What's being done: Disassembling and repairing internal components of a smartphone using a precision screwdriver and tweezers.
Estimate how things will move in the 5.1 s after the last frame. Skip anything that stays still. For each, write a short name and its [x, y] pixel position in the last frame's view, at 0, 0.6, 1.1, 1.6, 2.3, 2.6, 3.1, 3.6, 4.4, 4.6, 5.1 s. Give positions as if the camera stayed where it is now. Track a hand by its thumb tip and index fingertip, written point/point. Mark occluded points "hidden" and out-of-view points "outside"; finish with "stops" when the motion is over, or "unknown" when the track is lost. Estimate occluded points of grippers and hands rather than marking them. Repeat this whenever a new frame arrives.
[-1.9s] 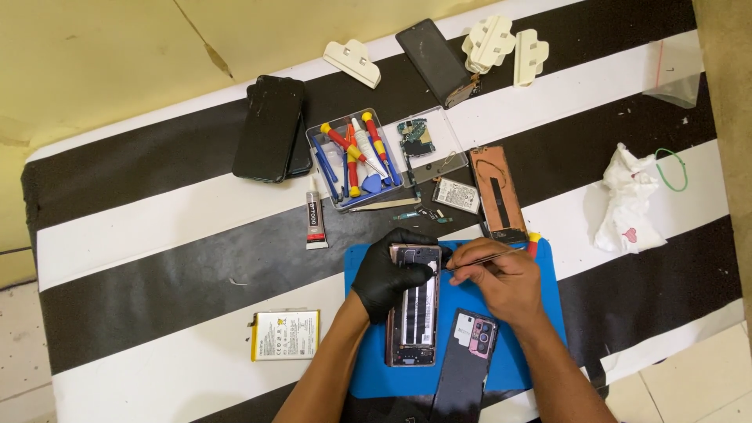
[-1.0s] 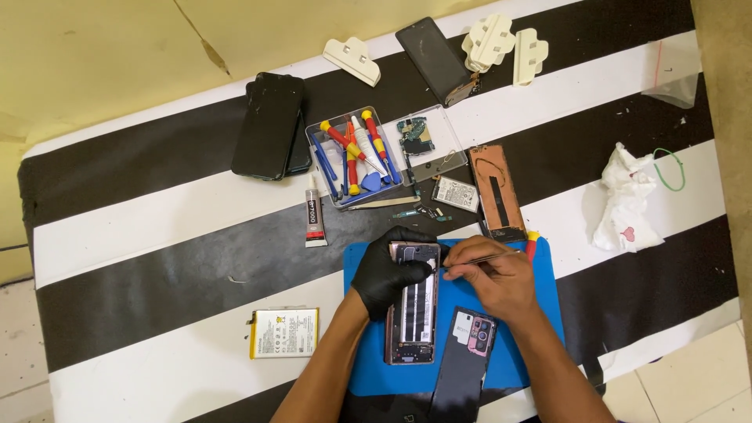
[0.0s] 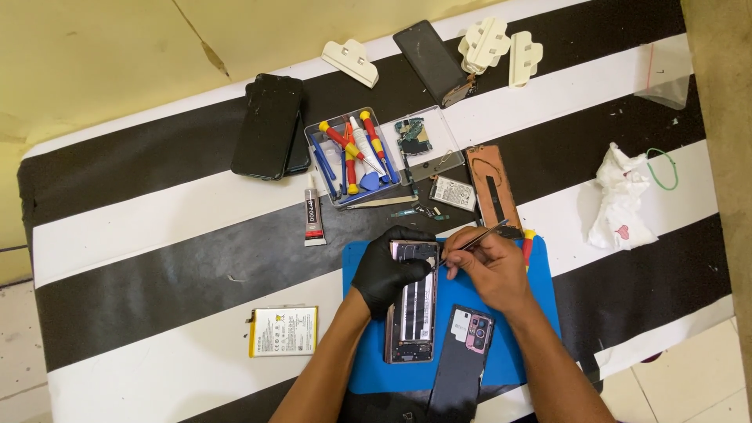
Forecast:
left hand: [429, 265]/[427, 236] [428, 266]/[427, 238] [429, 264]/[428, 238] [428, 266]/[427, 239] [430, 265]/[428, 240] [433, 267]/[428, 238] [436, 258]/[432, 234] [406, 250]/[427, 227] [410, 264]/[431, 228] [415, 266]/[433, 227] [424, 263]/[433, 229]
right hand: [454, 251]/[454, 252] [451, 251]/[451, 251] [452, 249]/[452, 249] [445, 253]/[445, 259] [449, 247]/[446, 256] [467, 242]/[466, 228] [456, 256]/[463, 247] [454, 256]/[460, 245] [456, 255]/[460, 243] stops

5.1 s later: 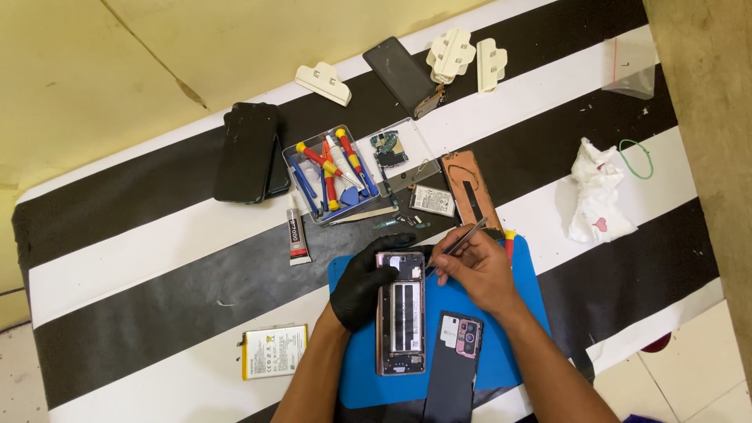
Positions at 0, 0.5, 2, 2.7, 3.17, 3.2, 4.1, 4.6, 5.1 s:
metal tweezers: [456, 246] [439, 270] [432, 261] stops
left hand: [403, 272]/[410, 237] [386, 259]/[406, 234] [400, 256]/[414, 242] [396, 267]/[418, 250] [400, 280]/[420, 243] [400, 281]/[420, 242] [401, 293]/[411, 244] [403, 295]/[412, 243] [407, 296]/[416, 241]
right hand: [439, 257]/[442, 246] [408, 276]/[424, 273] [403, 264]/[416, 267] [406, 256]/[414, 266] stops

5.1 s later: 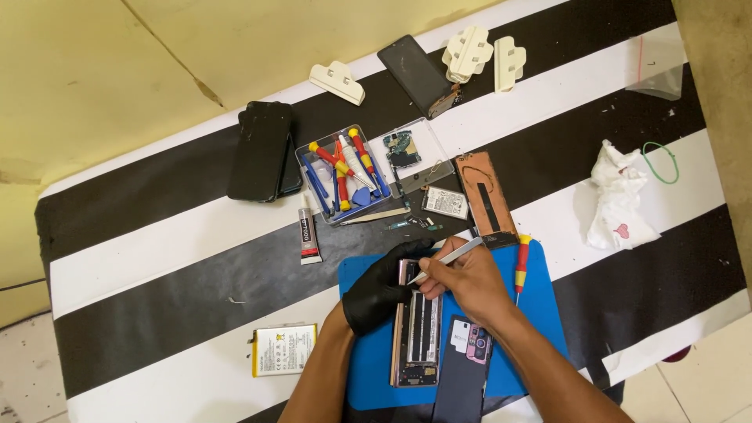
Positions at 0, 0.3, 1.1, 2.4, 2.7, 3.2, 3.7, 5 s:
opened pink smartphone with exposed battery: [417, 322] [417, 324] [417, 327] [417, 327] [416, 327] [417, 327] [418, 327] [401, 321]
metal tweezers: [445, 260] [451, 261] [452, 290] [447, 313] [445, 313] [451, 308] [454, 302] [486, 279]
left hand: [418, 300]/[428, 244] [416, 303]/[428, 245] [413, 303]/[426, 251] [420, 294]/[429, 248] [418, 294]/[428, 248] [419, 296]/[430, 249] [419, 297]/[428, 251] [394, 299]/[411, 242]
right hand: [421, 261]/[428, 270] [428, 261]/[434, 268] [426, 296]/[430, 289] [422, 309]/[431, 304] [421, 310]/[428, 303] [421, 304]/[432, 301] [426, 300]/[437, 297] [463, 261]/[472, 271]

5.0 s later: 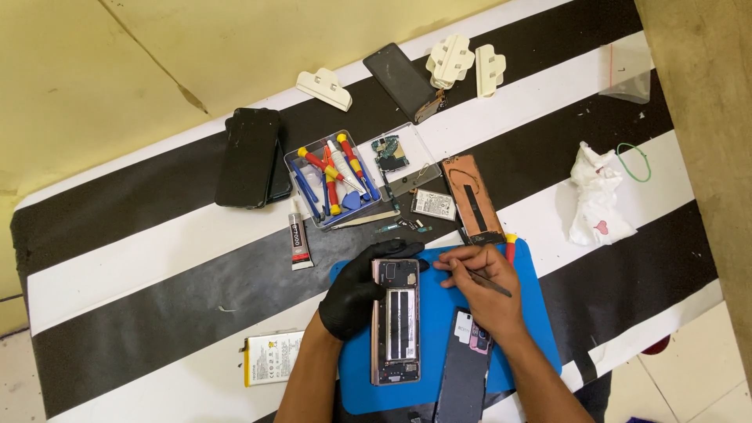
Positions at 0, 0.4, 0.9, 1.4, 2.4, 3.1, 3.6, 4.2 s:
metal tweezers: [477, 277] [484, 276] [482, 274] [472, 278] [464, 280] [461, 273] stops
left hand: [389, 299]/[403, 243] [386, 298]/[401, 244] [387, 298]/[405, 244] [403, 286]/[409, 240] [417, 287]/[415, 245] stops
right hand: [455, 260]/[463, 270] [459, 259]/[467, 271] [460, 255]/[467, 271] [447, 270]/[453, 265] [439, 284]/[449, 276] [437, 281]/[447, 274] [438, 278]/[446, 270] [437, 275]/[445, 267]

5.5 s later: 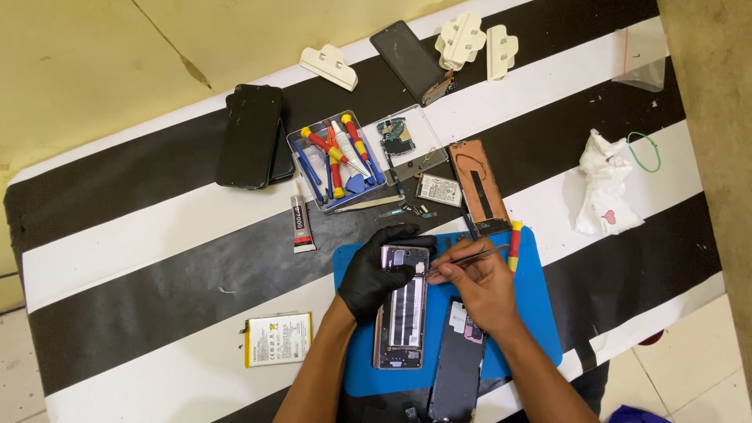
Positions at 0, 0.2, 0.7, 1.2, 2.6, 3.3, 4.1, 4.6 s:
metal tweezers: [466, 260] [465, 258] [466, 260] [464, 256] [467, 269] [467, 272] [463, 301] [453, 309]
right hand: [443, 265]/[453, 257] [444, 263]/[454, 257] [441, 265]/[450, 259] [443, 263]/[450, 256] [449, 273]/[448, 265] [447, 276]/[455, 268] [437, 288]/[439, 288] [430, 304]/[448, 312]

